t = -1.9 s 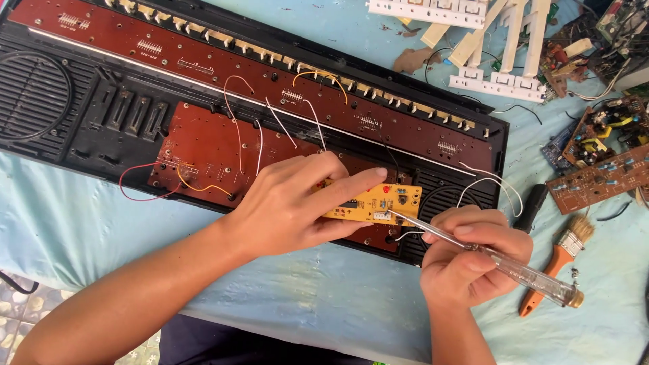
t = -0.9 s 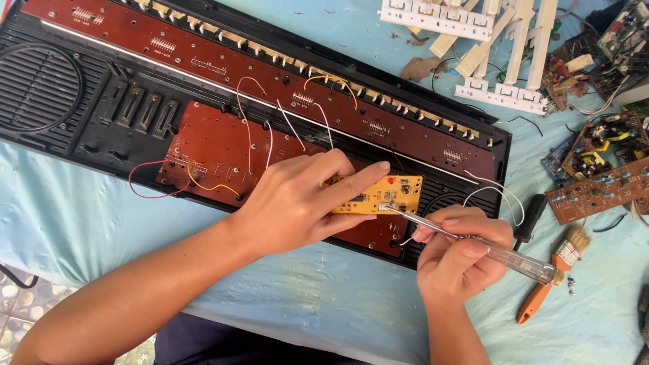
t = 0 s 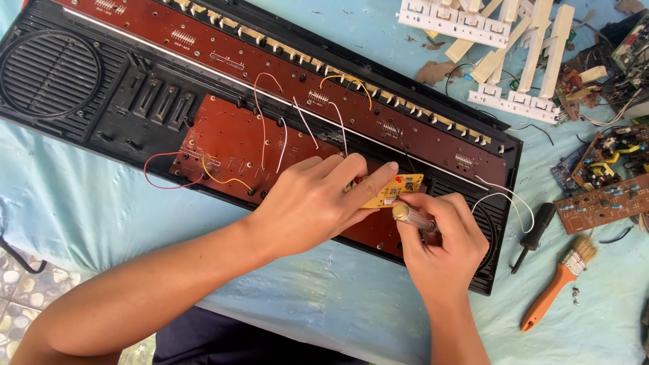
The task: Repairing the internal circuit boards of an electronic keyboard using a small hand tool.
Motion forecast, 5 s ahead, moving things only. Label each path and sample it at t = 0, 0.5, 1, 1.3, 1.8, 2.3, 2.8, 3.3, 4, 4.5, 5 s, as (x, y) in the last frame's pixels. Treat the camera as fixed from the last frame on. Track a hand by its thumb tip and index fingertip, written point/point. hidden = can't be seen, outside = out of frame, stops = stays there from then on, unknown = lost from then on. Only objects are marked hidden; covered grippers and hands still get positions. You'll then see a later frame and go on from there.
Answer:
small yellow circuit board: (381, 193) (384, 193) (385, 192) (381, 194) (380, 192) (387, 184) (392, 181) (387, 185) (390, 184) (392, 178) (399, 180)
clear-handled tester screwdriver: (419, 220) (432, 217) (413, 214) (403, 207) (409, 202) (405, 200) (405, 200) (414, 197) (428, 204) (411, 204) (413, 205)
left hand: (381, 197)/(391, 167) (374, 196)/(389, 169) (380, 196)/(389, 168) (381, 201)/(387, 173) (375, 189)/(383, 170) (360, 181)/(381, 165) (363, 182)/(382, 168) (368, 181)/(379, 170) (379, 189)/(384, 161) (357, 171)/(380, 160) (352, 182)/(386, 162)
right hand: (403, 202)/(407, 200) (418, 197)/(414, 198) (406, 202)/(404, 199) (402, 197)/(405, 194) (405, 193)/(406, 194) (403, 191)/(405, 191) (405, 190)/(409, 190) (404, 192)/(408, 191) (423, 196)/(422, 190) (402, 195)/(403, 191) (408, 199)/(407, 194)

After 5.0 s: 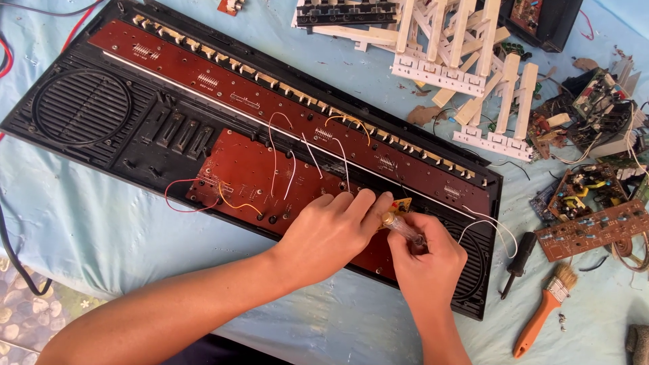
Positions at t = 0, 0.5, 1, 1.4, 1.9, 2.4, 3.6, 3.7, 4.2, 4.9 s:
small yellow circuit board: (396, 209) (398, 208) (392, 210) (388, 213) (397, 213) (394, 217) (394, 220) (395, 221) (399, 226) (398, 221)
clear-handled tester screwdriver: (408, 232) (403, 229) (406, 228) (404, 235) (408, 235) (403, 238) (485, 256) (486, 257) (453, 266) (423, 248)
left hand: (353, 210)/(383, 193) (358, 214)/(387, 193) (354, 214)/(381, 195) (353, 215)/(378, 200) (370, 223)/(382, 201) (380, 227)/(389, 200) (391, 236)/(397, 201) (392, 238)/(398, 201) (393, 240)/(403, 202) (389, 230)/(397, 201)
right hand: (403, 227)/(402, 222) (398, 224)/(400, 224) (400, 229)/(403, 226) (402, 230)/(402, 228) (400, 233)/(403, 230) (402, 231)/(406, 232) (462, 239)/(456, 238) (463, 240)/(455, 240) (429, 239)/(430, 239) (406, 230)/(409, 229)

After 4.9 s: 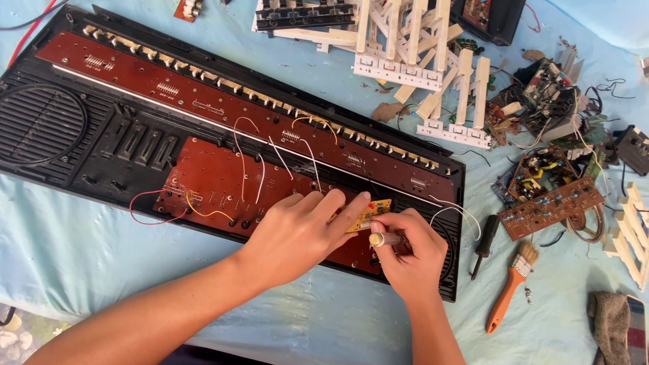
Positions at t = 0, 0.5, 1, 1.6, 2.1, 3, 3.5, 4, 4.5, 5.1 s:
small yellow circuit board: (365, 215) (342, 195) (359, 212) (352, 224) (351, 249) (352, 264) stops
clear-handled tester screwdriver: (391, 238) (441, 239) (435, 224) (475, 239) (414, 225) (395, 229) (387, 229) stops
left hand: (358, 224)/(362, 196) (339, 209)/(345, 174) (365, 235)/(361, 182) (349, 248)/(357, 202) (348, 270)/(344, 237) (345, 277)/(340, 256) stops
right hand: (375, 223)/(377, 222) (422, 231)/(427, 226) (415, 225)/(403, 201) (500, 237)/(464, 226) (429, 204)/(428, 193) (418, 205)/(405, 216) (408, 196)/(396, 211) (413, 199)/(392, 206) stops

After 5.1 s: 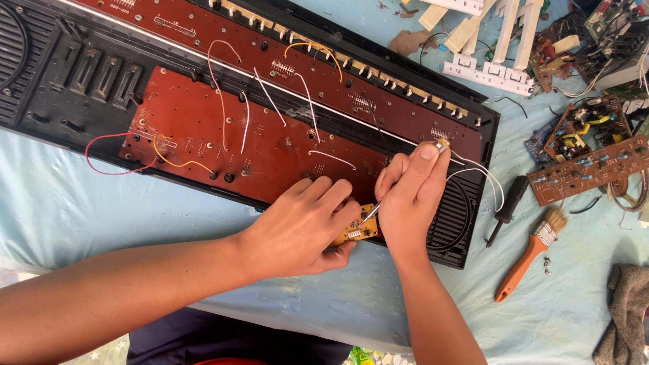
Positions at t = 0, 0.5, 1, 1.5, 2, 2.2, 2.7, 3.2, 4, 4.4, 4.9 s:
small yellow circuit board: (354, 226) (354, 226) (354, 226) (355, 226) (354, 227) (354, 227) (355, 226) (356, 224) (353, 272) (355, 283) (354, 283)
clear-handled tester screwdriver: (401, 186) (400, 185) (401, 188) (404, 193) (406, 197) (405, 199) (410, 208) (424, 214) (436, 329) (411, 345) (410, 332)
left hand: (345, 240)/(342, 215) (345, 240)/(342, 215) (345, 241)/(342, 215) (346, 241)/(342, 214) (345, 241)/(344, 212) (345, 242)/(345, 211) (345, 240)/(347, 209) (346, 239)/(345, 210) (341, 285)/(347, 252) (342, 305)/(350, 269) (341, 305)/(352, 266)
right hand: (433, 152)/(408, 159) (433, 150)/(406, 159) (435, 156)/(409, 160) (442, 166)/(417, 165) (439, 177)/(425, 175) (437, 179)/(425, 176) (440, 195)/(428, 189) (457, 220)/(438, 201) (424, 302)/(402, 298) (390, 309)/(381, 306) (388, 306)/(378, 310)

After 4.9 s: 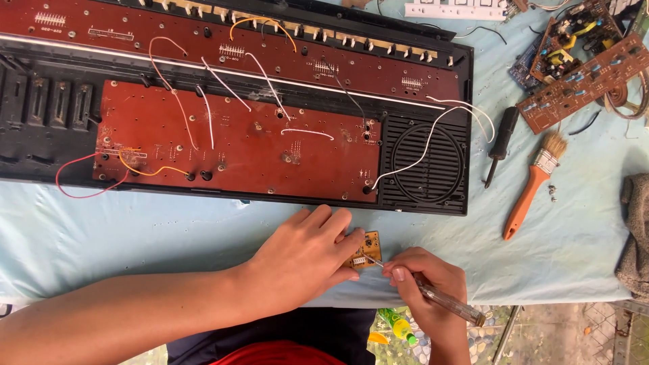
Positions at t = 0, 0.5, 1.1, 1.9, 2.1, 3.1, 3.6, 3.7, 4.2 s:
small yellow circuit board: (360, 252) (361, 252) (361, 253) (360, 253) (360, 253) (357, 256) (362, 251) (359, 241) (341, 210)
clear-handled tester screwdriver: (422, 288) (418, 296) (423, 283) (424, 288) (430, 292) (460, 294) (454, 284) (451, 294) (429, 248)
left hand: (352, 276)/(353, 237) (353, 277)/(352, 239) (353, 277)/(353, 240) (352, 278)/(354, 241) (353, 277)/(352, 241) (347, 271)/(343, 244) (360, 271)/(370, 233) (354, 259)/(366, 221) (351, 241)/(357, 181)
right hand: (396, 267)/(388, 274) (390, 270)/(382, 273) (397, 261)/(387, 270) (396, 266)/(386, 272) (399, 267)/(389, 274) (478, 283)/(448, 282) (472, 276)/(462, 257) (485, 289)/(454, 259) (417, 243)/(416, 232)

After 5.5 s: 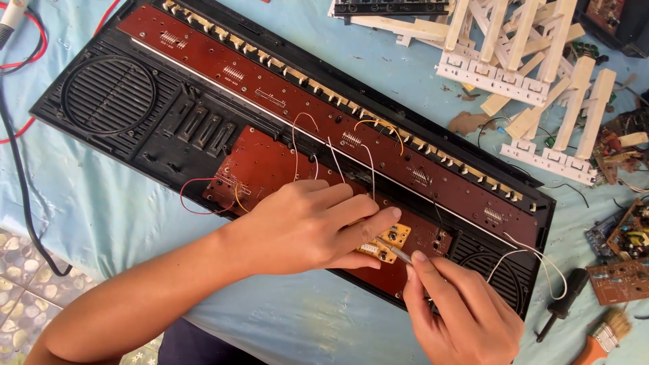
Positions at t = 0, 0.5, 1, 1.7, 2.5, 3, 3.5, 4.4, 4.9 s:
small yellow circuit board: (375, 241) (372, 240) (368, 240) (368, 243) (366, 242) (366, 238) (365, 238) (374, 215) (376, 211)
clear-handled tester screwdriver: (426, 271) (422, 269) (420, 267) (421, 270) (419, 270) (413, 268) (413, 268) (400, 253) (401, 251)
left hand: (382, 266)/(394, 212) (378, 264)/(387, 211) (376, 262)/(383, 213) (376, 267)/(381, 218) (375, 265)/(381, 216) (373, 259)/(380, 212) (374, 262)/(379, 213) (366, 243)/(363, 200) (373, 237)/(361, 199)
right hand: (414, 265)/(415, 256) (409, 261)/(411, 256) (408, 259)/(409, 254) (408, 265)/(407, 256) (407, 260)/(407, 256) (399, 259)/(403, 253) (399, 259)/(403, 256) (393, 245)/(392, 241) (394, 247)/(396, 240)

